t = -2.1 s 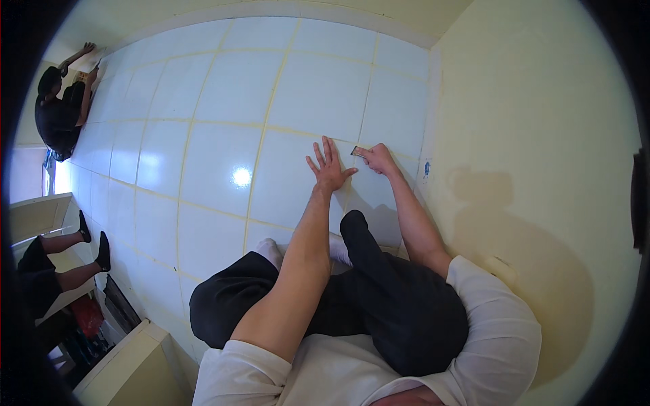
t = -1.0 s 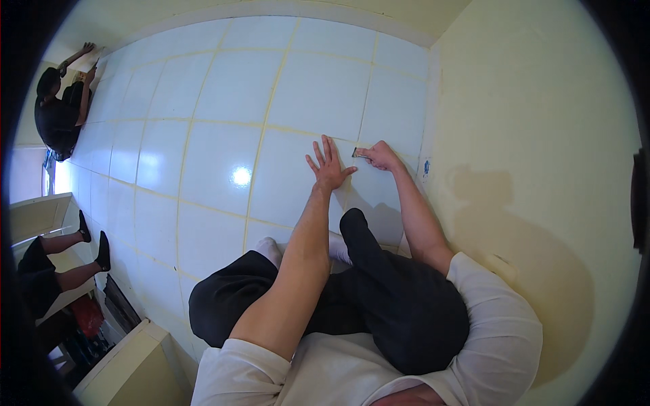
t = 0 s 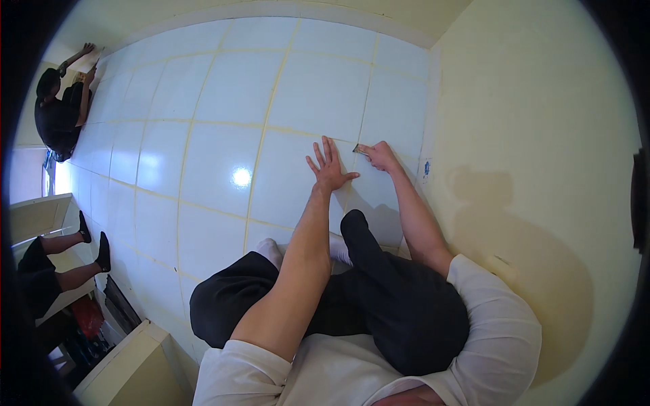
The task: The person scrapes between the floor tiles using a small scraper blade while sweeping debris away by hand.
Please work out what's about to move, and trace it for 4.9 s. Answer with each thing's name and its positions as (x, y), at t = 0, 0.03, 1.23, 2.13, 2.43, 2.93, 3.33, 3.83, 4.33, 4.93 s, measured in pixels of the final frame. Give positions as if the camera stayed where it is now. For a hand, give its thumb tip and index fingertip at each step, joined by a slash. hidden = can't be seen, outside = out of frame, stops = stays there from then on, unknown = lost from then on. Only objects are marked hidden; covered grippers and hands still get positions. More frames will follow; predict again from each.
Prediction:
small metal scraper: (360, 149) (359, 150) (356, 148) (375, 133) (385, 132) (387, 137) (387, 138) (384, 136) (373, 147) (368, 145)
right hand: (356, 149)/(371, 161) (356, 148)/(371, 161) (352, 146)/(366, 160) (377, 128)/(377, 146) (386, 127)/(381, 144) (384, 139)/(384, 148) (382, 138)/(384, 144) (382, 136)/(381, 144) (371, 146)/(372, 157) (370, 144)/(374, 157)

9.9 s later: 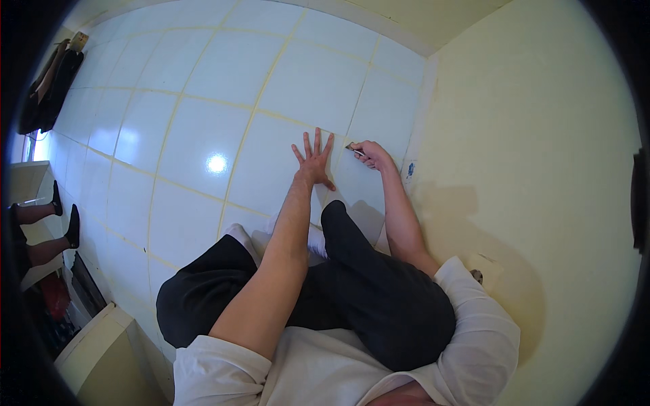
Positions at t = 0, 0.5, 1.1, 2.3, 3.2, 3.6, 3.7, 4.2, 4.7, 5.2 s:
small metal scraper: (351, 146) (374, 137) (370, 143) (350, 135) (344, 133) (341, 132) (343, 133) (344, 135) (334, 130) (334, 130)
left hand: (333, 192)/(332, 134) (330, 192)/(358, 144) (328, 189)/(355, 142) (335, 192)/(326, 135) (336, 193)/(327, 136) unknown
right hand: (351, 143)/(357, 155) (374, 132)/(370, 144) (368, 145)/(371, 140) (352, 139)/(356, 135) (345, 137)/(348, 136) (343, 137)/(346, 135) (342, 138)/(346, 137) (344, 137)/(349, 137) (336, 133)/(341, 132) (334, 134)/(339, 133)

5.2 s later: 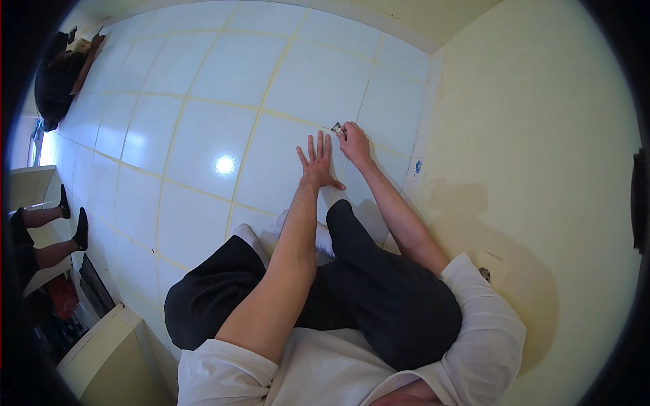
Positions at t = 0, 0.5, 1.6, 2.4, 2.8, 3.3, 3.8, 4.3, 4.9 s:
small metal scraper: (338, 129) (339, 130) (342, 130) (342, 131) (343, 130) (342, 131) (346, 131) (369, 131) (364, 130)
right hand: (339, 133)/(344, 131) (340, 134)/(344, 133) (344, 135)/(349, 132) (343, 135)/(348, 133) (342, 134)/(348, 132) (340, 135)/(347, 134) (344, 136)/(351, 135) (362, 132)/(367, 134) (364, 130)/(366, 133)

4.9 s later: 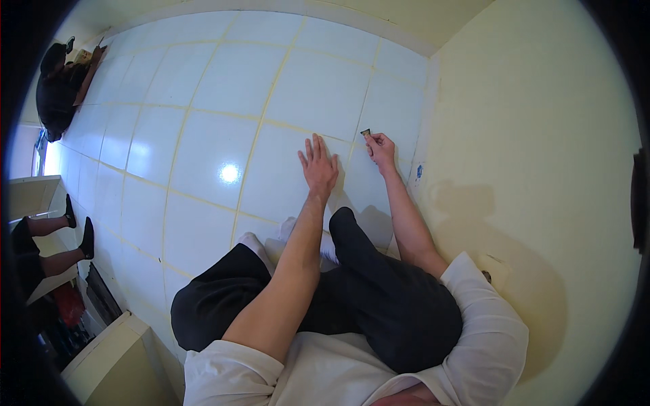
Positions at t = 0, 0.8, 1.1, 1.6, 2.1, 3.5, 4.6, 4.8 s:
left hand: (337, 157)/(326, 137) (344, 163)/(342, 143) (346, 169)/(348, 146) unknown
right hand: (366, 135)/(369, 138) (365, 135)/(367, 138) (363, 135)/(366, 137) (359, 139)/(363, 135) (368, 132)/(370, 135) (367, 137)/(371, 145) (355, 142)/(363, 149) (353, 141)/(361, 148)

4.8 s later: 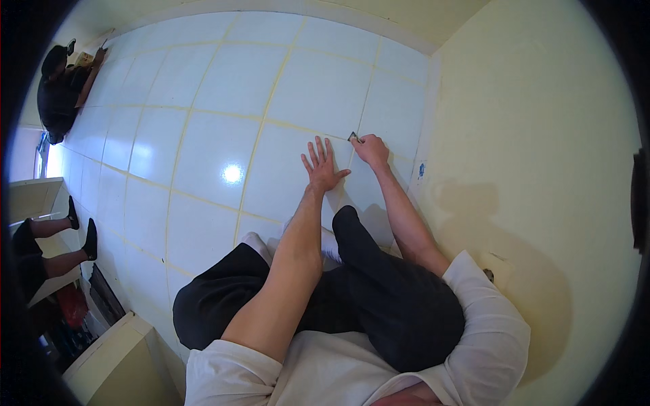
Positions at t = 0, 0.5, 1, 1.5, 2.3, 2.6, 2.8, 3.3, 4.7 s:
small metal scraper: (353, 137) (356, 138) (352, 137) (350, 136) (354, 137) (350, 136) (352, 138) (352, 137) (376, 127)
right hand: (353, 140)/(361, 147) (354, 139)/(362, 147) (351, 140)/(359, 145) (349, 139)/(358, 145) (352, 140)/(361, 145) (350, 139)/(358, 144) (352, 140)/(360, 145) (349, 140)/(358, 145) (375, 126)/(380, 140)

